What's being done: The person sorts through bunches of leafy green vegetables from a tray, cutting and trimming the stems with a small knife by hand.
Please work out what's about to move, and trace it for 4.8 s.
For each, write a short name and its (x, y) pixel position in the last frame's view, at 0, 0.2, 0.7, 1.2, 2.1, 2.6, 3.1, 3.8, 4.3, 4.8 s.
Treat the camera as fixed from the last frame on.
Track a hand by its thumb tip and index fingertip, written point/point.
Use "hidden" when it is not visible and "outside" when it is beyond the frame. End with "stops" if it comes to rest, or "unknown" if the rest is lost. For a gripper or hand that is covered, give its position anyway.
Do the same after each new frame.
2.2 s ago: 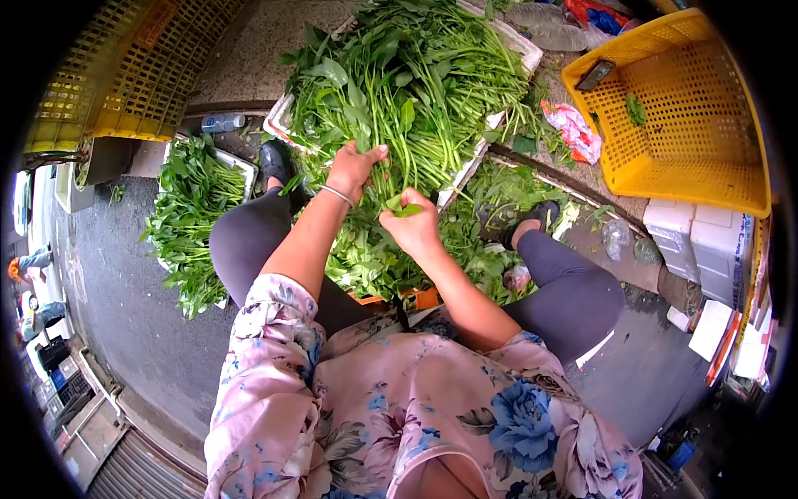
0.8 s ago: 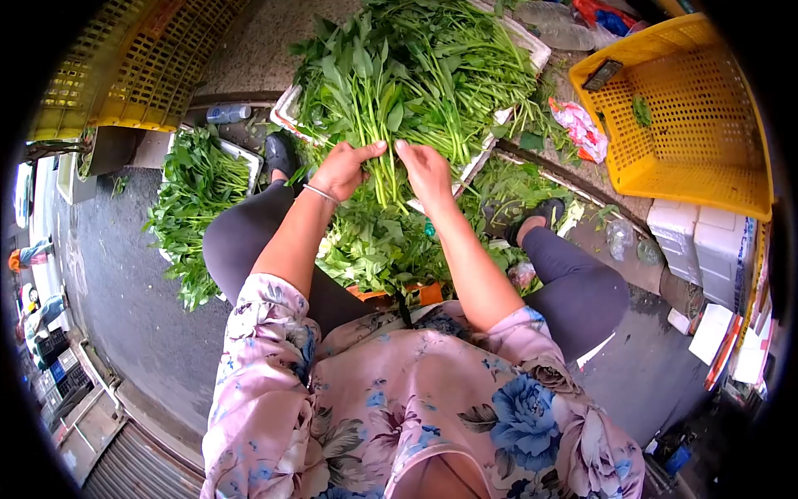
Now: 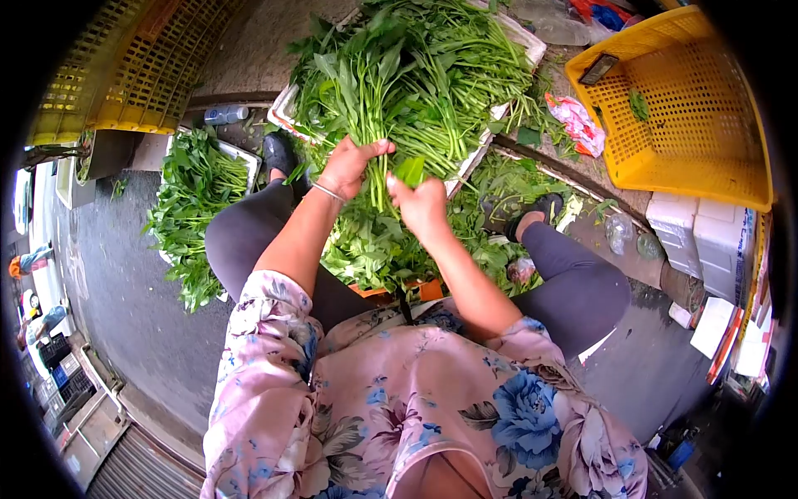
bunch of leafy green water spinach: (368, 110) (362, 109) (370, 111) (367, 112) (367, 108) (387, 112) (384, 110) (360, 116) (352, 119) (348, 118)
left hand: (385, 141)/(387, 138) (380, 131)/(383, 131) (393, 138)/(390, 129) (393, 137)/(399, 138) (396, 128)/(403, 132) (417, 144)/(421, 135) (406, 145)/(403, 134) (378, 147)/(389, 138) (376, 149)/(379, 143) (369, 148)/(379, 147)
right hand: (390, 183)/(392, 182) (392, 264)/(396, 251) (390, 178)/(397, 182) (425, 170)/(385, 176) (431, 152)/(436, 147) (411, 163)/(429, 151) (418, 186)/(420, 194) (379, 175)/(378, 183) (384, 189)/(390, 165) (393, 162)/(395, 152)

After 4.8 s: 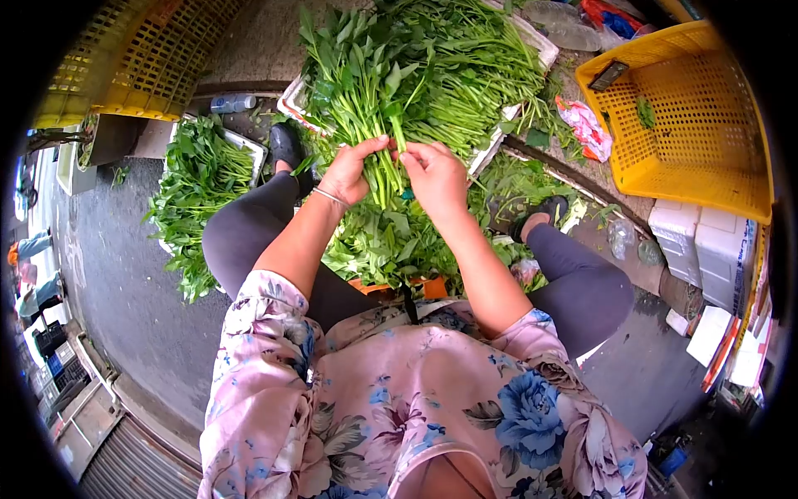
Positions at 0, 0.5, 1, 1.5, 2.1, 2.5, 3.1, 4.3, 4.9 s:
bunch of leafy green water spinach: (364, 110) (360, 108) (354, 111) (351, 112) (344, 96) (236, 92) (307, 106) (352, 103) (342, 109)
left hand: (384, 141)/(393, 141) (378, 140)/(388, 144) (378, 145)/(386, 143) (376, 147)/(378, 146) (376, 127)/(381, 123) (303, 94)/(318, 80) (352, 112)/(359, 114) (392, 148)/(389, 135) (374, 142)/(371, 130)
right hand: (407, 157)/(410, 147) (383, 139)/(376, 138) (388, 136)/(385, 130) (377, 119)/(380, 129) (386, 205)/(391, 211) (446, 130)/(447, 126) (454, 103)/(458, 95) (410, 168)/(419, 185) (406, 202)/(410, 183)

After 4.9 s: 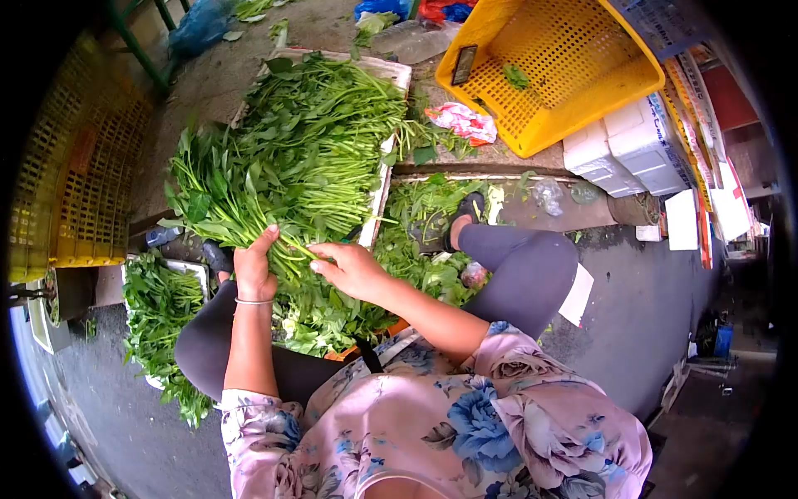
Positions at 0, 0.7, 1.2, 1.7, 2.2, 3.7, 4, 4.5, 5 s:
bunch of leafy green water spinach: (239, 210) (176, 272) (195, 251) (206, 243) (169, 285) (203, 197) (207, 202) (243, 206) (256, 203)
left hand: (272, 226)/(268, 217) (203, 255)/(210, 250) (231, 244)/(235, 242) (243, 249)/(237, 243) (189, 264)/(191, 261) (243, 206)/(247, 203) (249, 206)/(250, 200) (285, 212)/(291, 210) (288, 210)/(291, 207)
right hand: (314, 262)/(314, 246) (309, 205)/(311, 193) (309, 177)/(306, 178) (267, 229)/(273, 229) (297, 214)/(301, 192) (365, 108)/(358, 83) (355, 114)/(360, 102) (346, 173)/(334, 188) (312, 207)/(310, 224)

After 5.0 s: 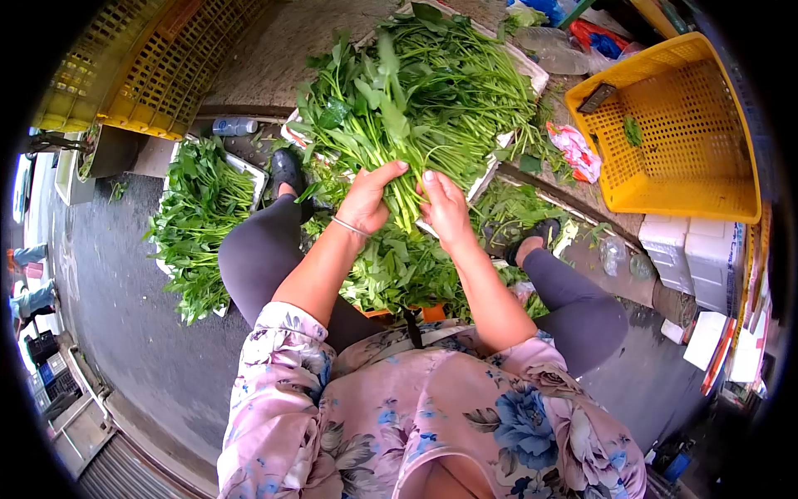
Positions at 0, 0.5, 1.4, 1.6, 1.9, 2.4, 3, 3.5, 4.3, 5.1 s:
bunch of leafy green water spinach: (372, 140) (382, 131) (387, 130) (393, 139) (360, 125) (370, 131) (353, 129) (348, 108) (329, 118) (304, 133)
left hand: (406, 164)/(409, 162) (416, 177)/(414, 162) (422, 175)/(418, 156) (425, 181)/(421, 165) (396, 152)/(402, 146) (402, 164)/(401, 158) (395, 170)/(398, 162) (376, 138)/(379, 134) (374, 142)/(377, 143) (350, 142)/(355, 144)
right hand: (430, 172)/(417, 186) (414, 157)/(414, 157) (423, 153)/(419, 154) (437, 175)/(433, 177) (451, 223)/(458, 227) (407, 183)/(413, 184) (406, 189)/(408, 193) (503, 82)/(503, 76) (430, 57)/(425, 54) (473, 79)/(467, 85)

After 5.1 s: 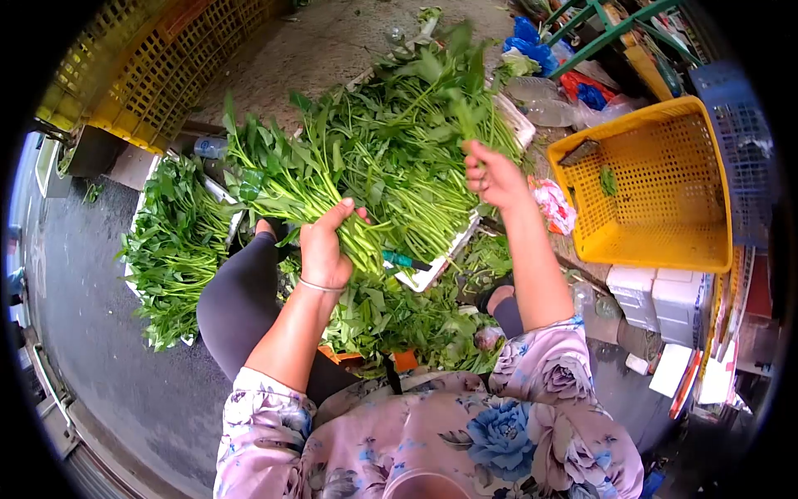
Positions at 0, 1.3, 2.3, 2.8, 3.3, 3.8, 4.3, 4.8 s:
bunch of leafy green water spinach: (299, 185) (377, 191) (290, 169) (254, 164) (283, 171) (277, 182) (289, 184) (324, 186)
left hand: (346, 201)/(350, 203) (401, 243)/(399, 233) (324, 193)/(328, 188) (304, 187)/(298, 171) (323, 192)/(333, 185) (312, 192)/(321, 187) (324, 198)/(330, 193) (356, 218)/(359, 214)
right hand: (473, 142)/(465, 146) (401, 264)/(399, 275) (386, 286)/(387, 281) (417, 152)/(417, 145) (505, 147)/(509, 143) (444, 113)/(448, 104) (418, 207)/(425, 204) (375, 236)/(371, 236)

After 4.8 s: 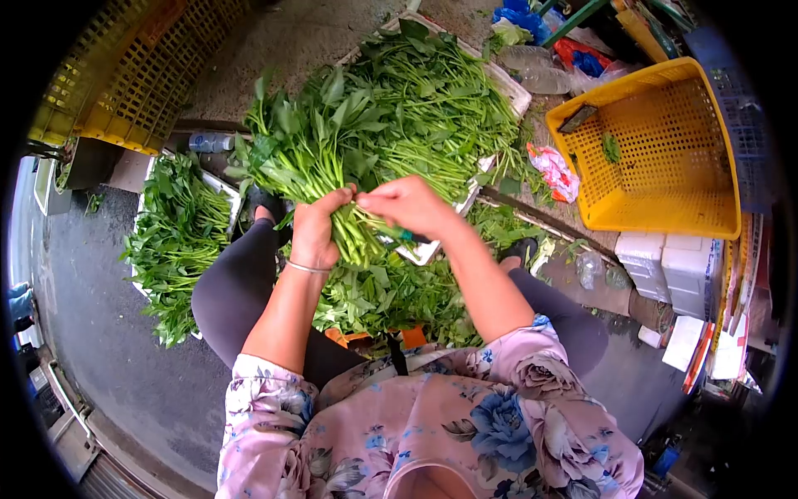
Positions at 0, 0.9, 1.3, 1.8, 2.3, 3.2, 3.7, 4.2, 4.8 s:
bunch of leafy green water spinach: (312, 162) (318, 160) (304, 137) (311, 130) (320, 157) (303, 144) (318, 143) (312, 151) (293, 145)
long water spinach stalk: hidden hidden hidden hidden hidden hidden (457, 96) (400, 114) hidden
left hand: (346, 191)/(350, 187) (356, 188)/(358, 179) (349, 175)/(345, 159) (346, 165)/(347, 160) (367, 175)/(369, 175) (342, 170)/(336, 171) (357, 169)/(354, 170) (347, 169)/(350, 170) (335, 162)/(336, 165)
right hand: (367, 207)/(364, 208) (353, 161)/(368, 170) (489, 64)/(488, 63) (478, 67)/(477, 70) (411, 198)/(416, 191) (486, 127)/(495, 133) (462, 141)/(468, 142) (427, 175)/(433, 174) (468, 99)/(474, 93)

